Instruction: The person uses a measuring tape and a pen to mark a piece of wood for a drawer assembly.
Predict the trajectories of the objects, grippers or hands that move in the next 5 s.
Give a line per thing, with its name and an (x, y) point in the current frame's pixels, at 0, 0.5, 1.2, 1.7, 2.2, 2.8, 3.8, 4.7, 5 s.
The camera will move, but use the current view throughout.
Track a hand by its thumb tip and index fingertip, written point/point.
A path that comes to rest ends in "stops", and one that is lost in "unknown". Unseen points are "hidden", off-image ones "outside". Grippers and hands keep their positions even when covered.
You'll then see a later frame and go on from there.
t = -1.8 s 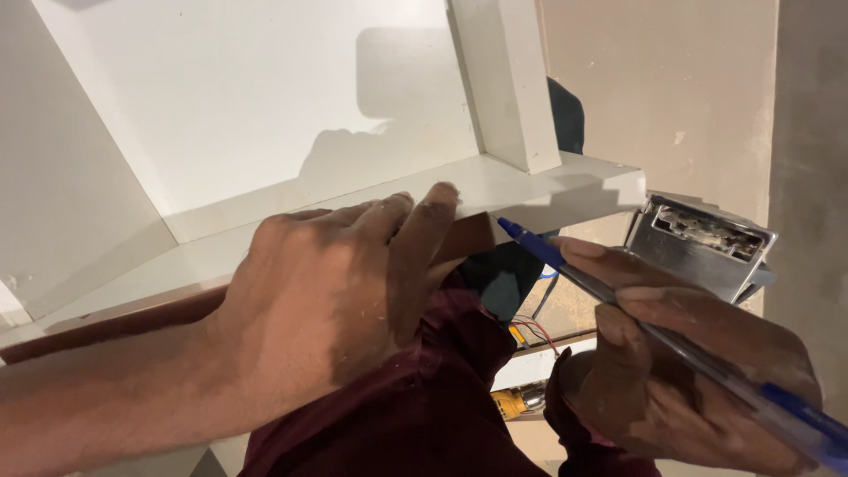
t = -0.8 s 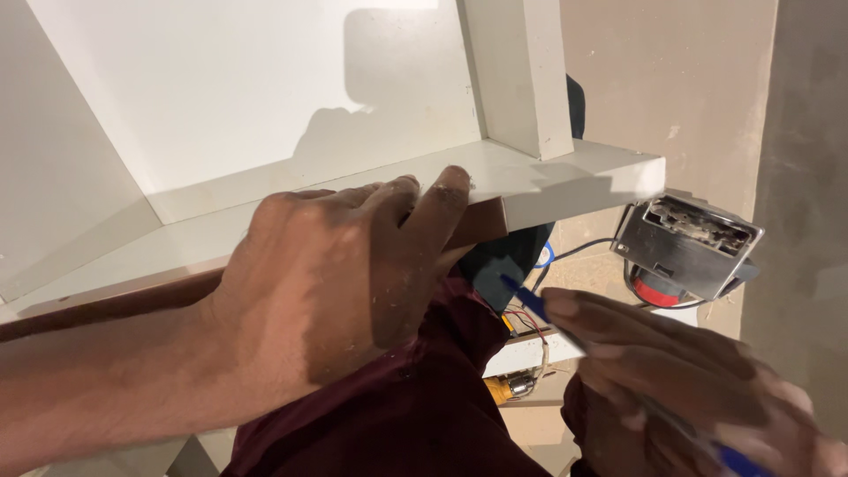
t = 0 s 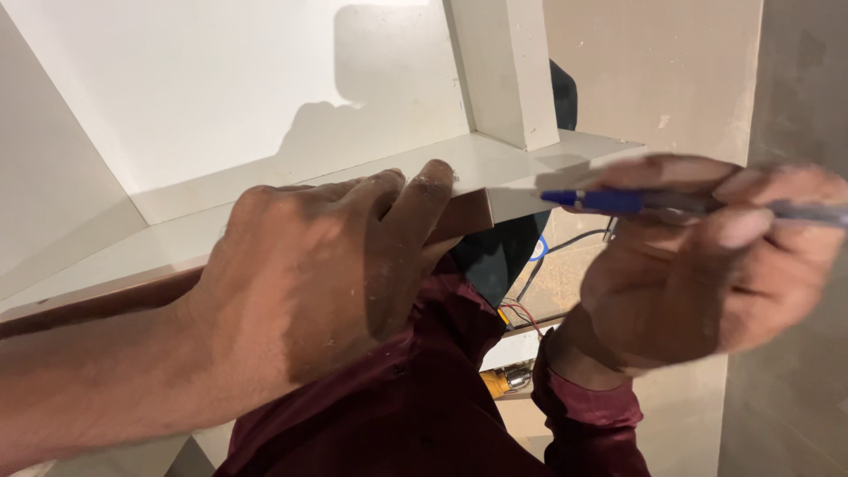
blue ballpoint pen: (702, 205) (692, 193) (673, 248) (666, 232) (672, 246) (674, 258) (668, 268) (536, 158) (500, 239)
copper-coloured metal drawer handle: (199, 278) (200, 277) (196, 279) (193, 277) (195, 277) (193, 278) (194, 281) (161, 276) (99, 332)
left hand: (421, 235)/(431, 175) (428, 242)/(428, 177) (427, 246)/(423, 179) (431, 237)/(427, 180) (433, 232)/(433, 176) (418, 233)/(424, 169) (429, 243)/(432, 172) (418, 234)/(441, 196) (432, 297)/(465, 168)
right hand: (750, 233)/(722, 206) (738, 213)/(705, 172) (674, 259)/(652, 257) (678, 244)/(667, 233) (676, 244)/(666, 237) (650, 273)/(644, 279) (613, 224)/(621, 173) (543, 277)/(491, 229) (508, 318)/(471, 233)

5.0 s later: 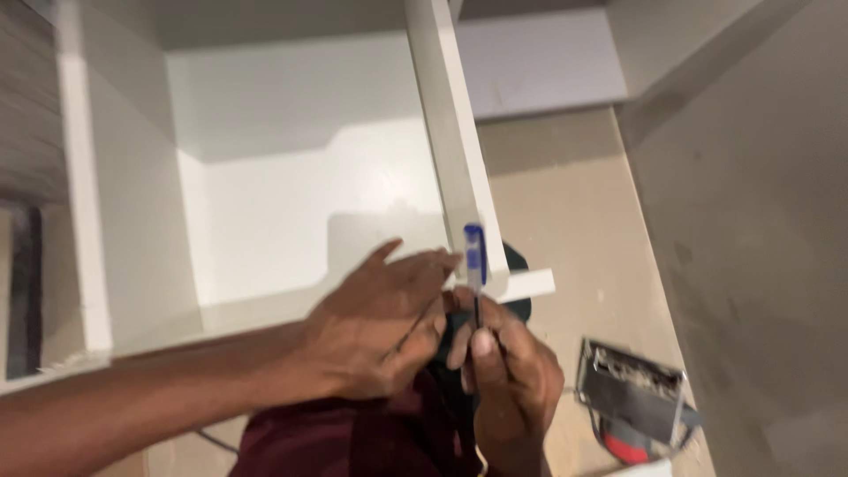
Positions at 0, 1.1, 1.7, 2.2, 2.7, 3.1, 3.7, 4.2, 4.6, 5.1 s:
blue ballpoint pen: (476, 294) (342, 306) (315, 272) (319, 264) (268, 233) outside (89, 470) (168, 446) (176, 444) (170, 441)
copper-coloured metal drawer handle: (285, 331) (349, 359) (341, 355) (330, 379) (328, 374) (323, 375) (324, 365) (270, 391) (244, 408) (190, 420)
left hand: (445, 324)/(459, 271) (339, 255)/(417, 215) (299, 232)/(367, 199) (295, 235)/(361, 197) (234, 191)/(287, 167) outside (137, 476)/(92, 419) (167, 438)/(166, 409) (176, 435)/(170, 405) (177, 452)/(163, 412)
right hand: (481, 325)/(463, 298) (367, 439)/(360, 426) (304, 396)/(297, 379) (308, 378)/(301, 372) (332, 368)/(298, 352) (336, 353)/(322, 346) (336, 353)/(316, 339) (337, 350)/(320, 335) (287, 421)/(246, 360) (246, 419)/(128, 449)

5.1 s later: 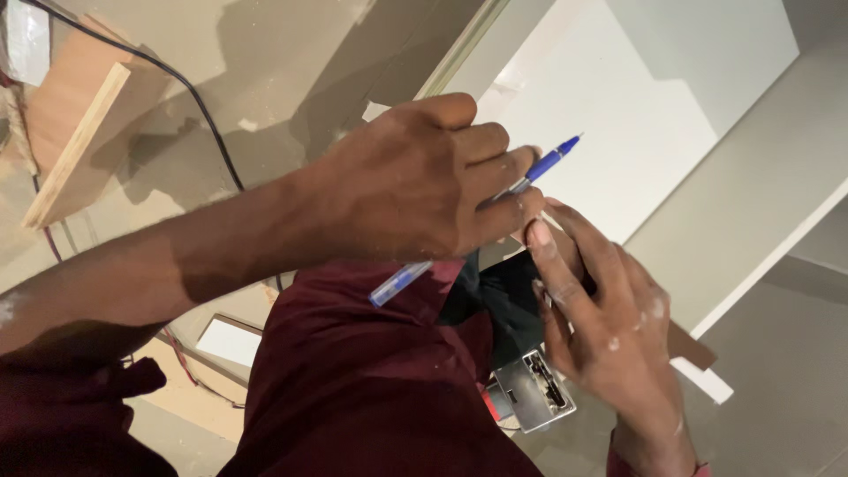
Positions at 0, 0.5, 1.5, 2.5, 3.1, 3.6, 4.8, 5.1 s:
blue ballpoint pen: (480, 216) (485, 206) (512, 147) (495, 144) (390, 251) (486, 278) (489, 104) (480, 111)
copper-coloured metal drawer handle: (576, 265) (579, 251) hidden (618, 280) (638, 294) (643, 294) (628, 257) (629, 261)
left hand: (471, 229)/(517, 196) (503, 196)/(526, 175) (481, 171)/(524, 132) (492, 139)/(561, 83) (531, 220)/(571, 176) (536, 257)/(542, 215) (492, 100)/(548, 107) (480, 103)/(533, 95)
right hand: (546, 282)/(533, 227) (551, 289)/(533, 219) (569, 280)/(571, 240) (576, 294)/(559, 227) (590, 300)/(574, 229) (595, 295)/(584, 222) (596, 284)/(590, 220) (598, 287)/(593, 222)

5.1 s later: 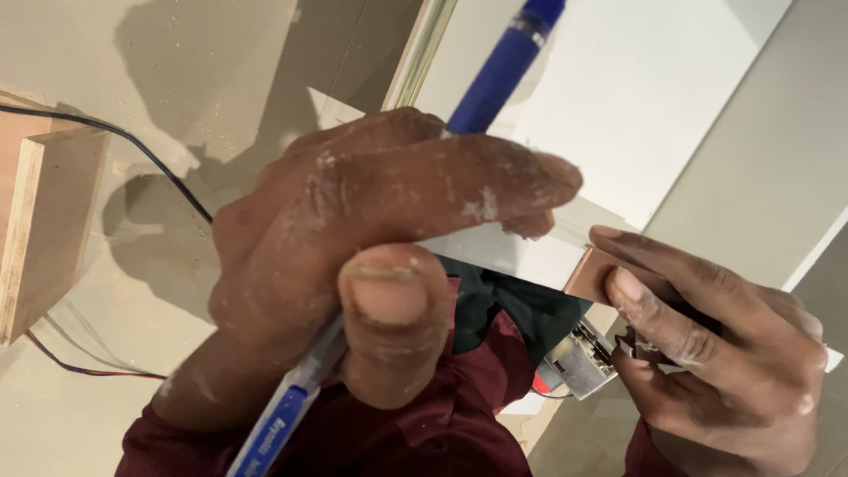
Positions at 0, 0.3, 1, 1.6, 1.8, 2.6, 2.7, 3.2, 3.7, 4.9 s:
blue ballpoint pen: (384, 245) (386, 237) (374, 243) (385, 250) (397, 245) (380, 255) (390, 248) (289, 403) (536, 458) (524, 448)
copper-coloured metal drawer handle: (662, 298) (666, 295) (669, 295) (667, 292) (661, 288) (661, 287) (665, 289) (675, 305) (686, 303) (668, 295)
left hand: (370, 263)/(478, 163) (398, 291)/(474, 162) (365, 272)/(473, 171) (394, 270)/(482, 165) (451, 275)/(479, 144) (411, 272)/(500, 134) unknown
right hand: (621, 315)/(607, 270) (623, 319)/(609, 271) (631, 329)/(606, 265) (611, 305)/(598, 272) (604, 307)/(592, 267) (605, 306)/(596, 269) (607, 301)/(595, 271) (614, 314)/(599, 271) (609, 313)/(595, 268) (603, 310)/(581, 260)

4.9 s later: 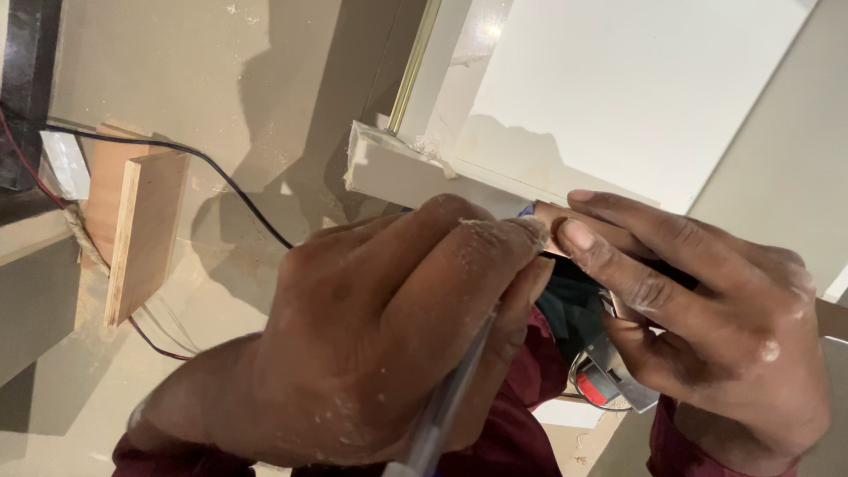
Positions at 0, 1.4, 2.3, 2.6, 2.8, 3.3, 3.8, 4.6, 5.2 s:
blue ballpoint pen: (457, 378) (500, 241) (530, 170) (550, 150) (503, 123) (71, 187) (255, 263) (336, 197) (336, 198)
copper-coloured metal drawer handle: (669, 272) (670, 255) (647, 441) (599, 395) (667, 410) outside (758, 331) (672, 324) (668, 329)
left hand: (528, 277)/(509, 258) (618, 157)/(579, 107) (629, 140)/(562, 62) (662, 105)/(576, 66) (607, 64)/(546, 64) outside (270, 155)/(302, 84) (342, 115)/(368, 66) (345, 126)/(377, 76)
right hand: (612, 295)/(564, 233) (542, 258)/(519, 200) (609, 398)/(646, 351) (580, 350)/(629, 316) (628, 362)/(688, 332) (799, 399)/outside (533, 293)/(579, 181) (510, 288)/(533, 207) (526, 271)/(527, 210)

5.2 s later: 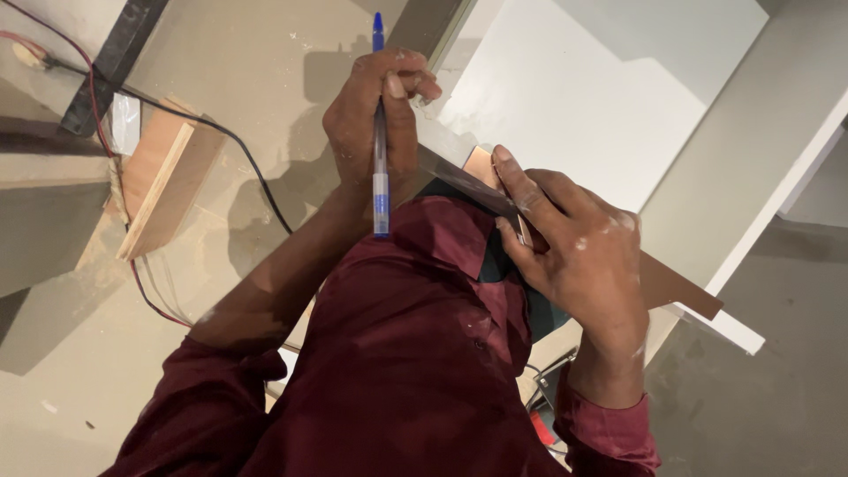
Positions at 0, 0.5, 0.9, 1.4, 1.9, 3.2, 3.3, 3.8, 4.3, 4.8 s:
blue ballpoint pen: (380, 129) (400, 138) (472, 207) (505, 200) (483, 181) (501, 160) (503, 158) (501, 170) (519, 180) (519, 179)
copper-coloured metal drawer handle: (596, 245) (602, 244) (633, 260) (606, 244) (542, 220) (643, 259) (645, 260) (641, 262) (645, 267) (647, 267)
left hand: (393, 80)/(413, 60) (424, 92)/(425, 60) (515, 198)/(528, 156) (524, 196)/(533, 166) (477, 161)/(528, 161) (486, 156)/(535, 148) (488, 156)/(534, 150) (480, 168)/(543, 152) (496, 173)/(567, 152) (503, 161)/(561, 153)
right hand: (501, 215)/(498, 154) (505, 221)/(500, 165) (506, 229)/(507, 189) (516, 248)/(559, 169) (721, 334)/(766, 310) (755, 326)/(783, 317) (763, 332)/(788, 315) (770, 335)/(769, 322) (756, 335)/(762, 322) (762, 344)/(764, 321)

